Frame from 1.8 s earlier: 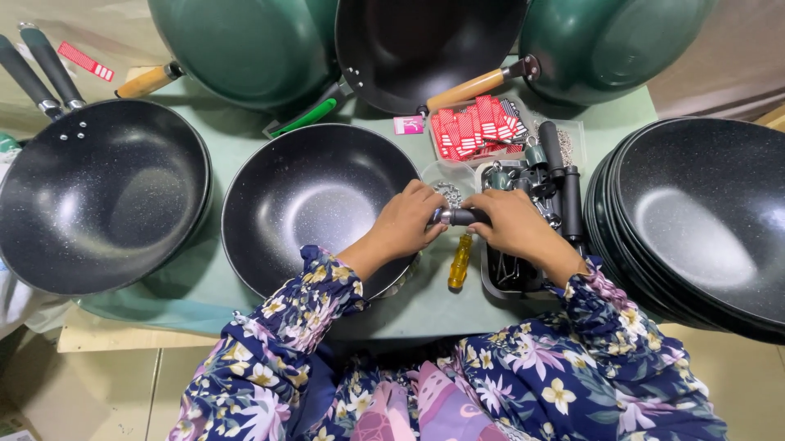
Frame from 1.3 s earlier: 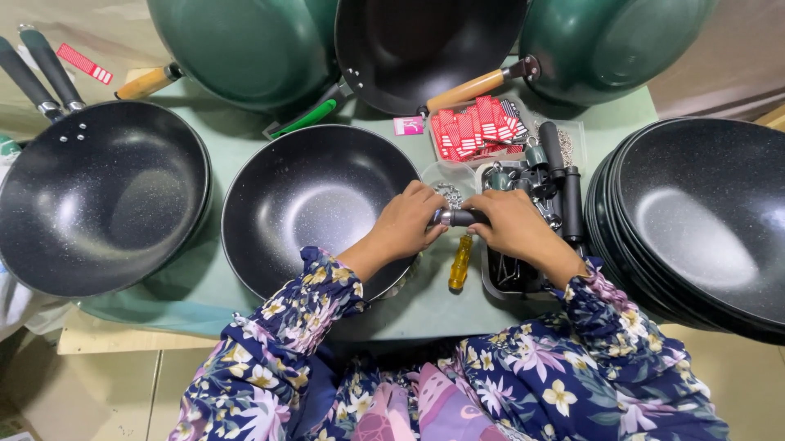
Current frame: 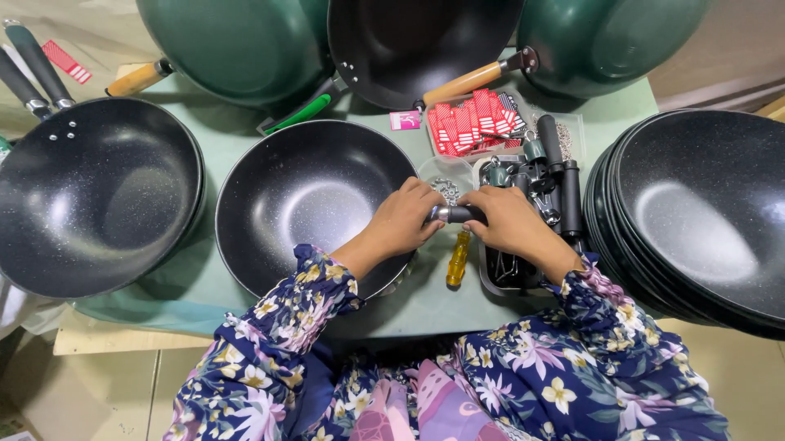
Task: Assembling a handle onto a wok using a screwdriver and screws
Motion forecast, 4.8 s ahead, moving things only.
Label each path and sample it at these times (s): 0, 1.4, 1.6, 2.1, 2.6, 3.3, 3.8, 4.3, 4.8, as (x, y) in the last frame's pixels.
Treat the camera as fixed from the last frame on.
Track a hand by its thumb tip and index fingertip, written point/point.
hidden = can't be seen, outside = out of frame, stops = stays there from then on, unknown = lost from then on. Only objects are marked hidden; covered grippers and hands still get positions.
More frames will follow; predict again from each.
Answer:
black handle grip: (475, 213) (475, 215) (475, 214) (475, 214) (479, 211) (493, 192) stops
left hand: (439, 222)/(437, 207) (440, 222)/(438, 207) (440, 221)/(438, 206) (441, 221)/(438, 206) (442, 223)/(441, 204) (468, 251)/(470, 243) (471, 265)/(474, 246) (470, 261)/(477, 233) (470, 260)/(478, 234)
right hand: (466, 228)/(463, 206) (473, 231)/(468, 206) (471, 230)/(468, 207) (472, 230)/(468, 206) (479, 205)/(475, 190) (491, 260)/(487, 262) (503, 250)/(497, 245) (504, 246)/(508, 236) (507, 242)/(506, 225)

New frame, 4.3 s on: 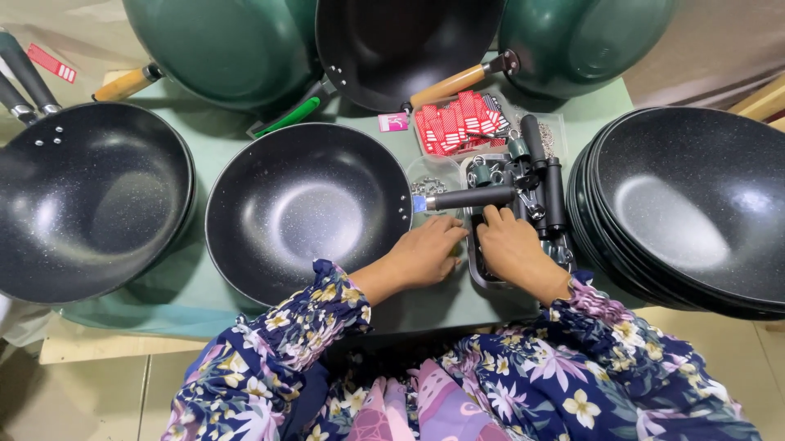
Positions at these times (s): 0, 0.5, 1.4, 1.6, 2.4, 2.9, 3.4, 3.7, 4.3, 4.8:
green handle end cap: hidden hidden hidden (471, 212) (455, 230) (448, 217) (411, 184) (383, 179) (351, 177) (358, 192)
long metal eye bolt: hidden hidden hidden hidden hidden hidden (407, 182) (376, 173) (343, 171) (374, 183)
left hand: (455, 260)/(462, 232) (455, 259)/(462, 233) (455, 259)/(462, 234) (455, 259)/(462, 231) (446, 241)/(458, 221) (441, 231)/(453, 206) (418, 201)/(400, 166) (402, 190)/(400, 190) (363, 176)/(373, 182) (363, 205)/(359, 183)
right hand: (489, 244)/(493, 234) (493, 240)/(491, 223) (486, 245)/(491, 217) (485, 253)/(482, 219) (476, 259)/(456, 235) (467, 246)/(449, 219) (430, 226)/(418, 186) (399, 228)/(390, 183) (369, 222)/(358, 187) (396, 197)/(387, 155)

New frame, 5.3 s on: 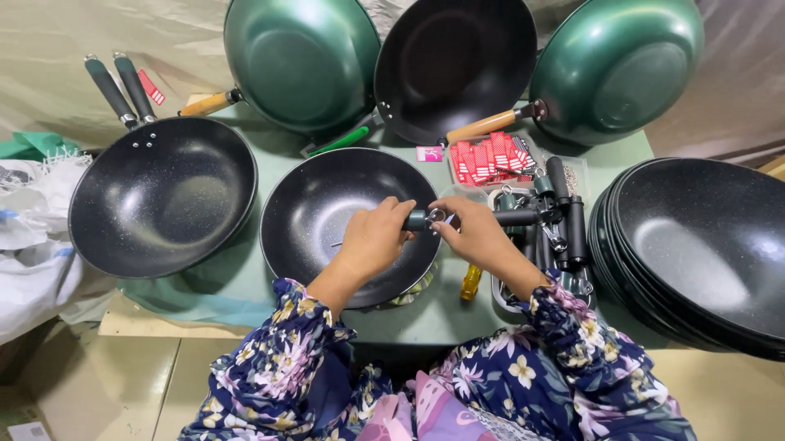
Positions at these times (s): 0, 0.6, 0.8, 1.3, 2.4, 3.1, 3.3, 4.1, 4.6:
green handle end cap: (415, 219) (406, 200) (402, 187) (381, 166) (381, 185) (361, 172) (359, 164) (368, 170) (375, 174)
long metal eye bolt: (417, 219) (445, 204) (450, 197) (455, 186) (444, 193) (424, 195) stops
left hand: (408, 232)/(410, 206) (406, 218)/(402, 191) (407, 204)/(397, 179) (377, 169)/(386, 158) (372, 180)/(377, 186) (358, 167)/(361, 173) (365, 166)/(359, 162) (377, 179)/(371, 159) (385, 182)/(375, 159)
right hand: (435, 225)/(431, 207) (478, 201)/(468, 199) (486, 198)/(475, 196) (494, 197)/(485, 194) (489, 185)/(477, 177) (467, 206)/(456, 200) (449, 220)/(438, 213) (444, 216)/(433, 212) (445, 214)/(434, 210)

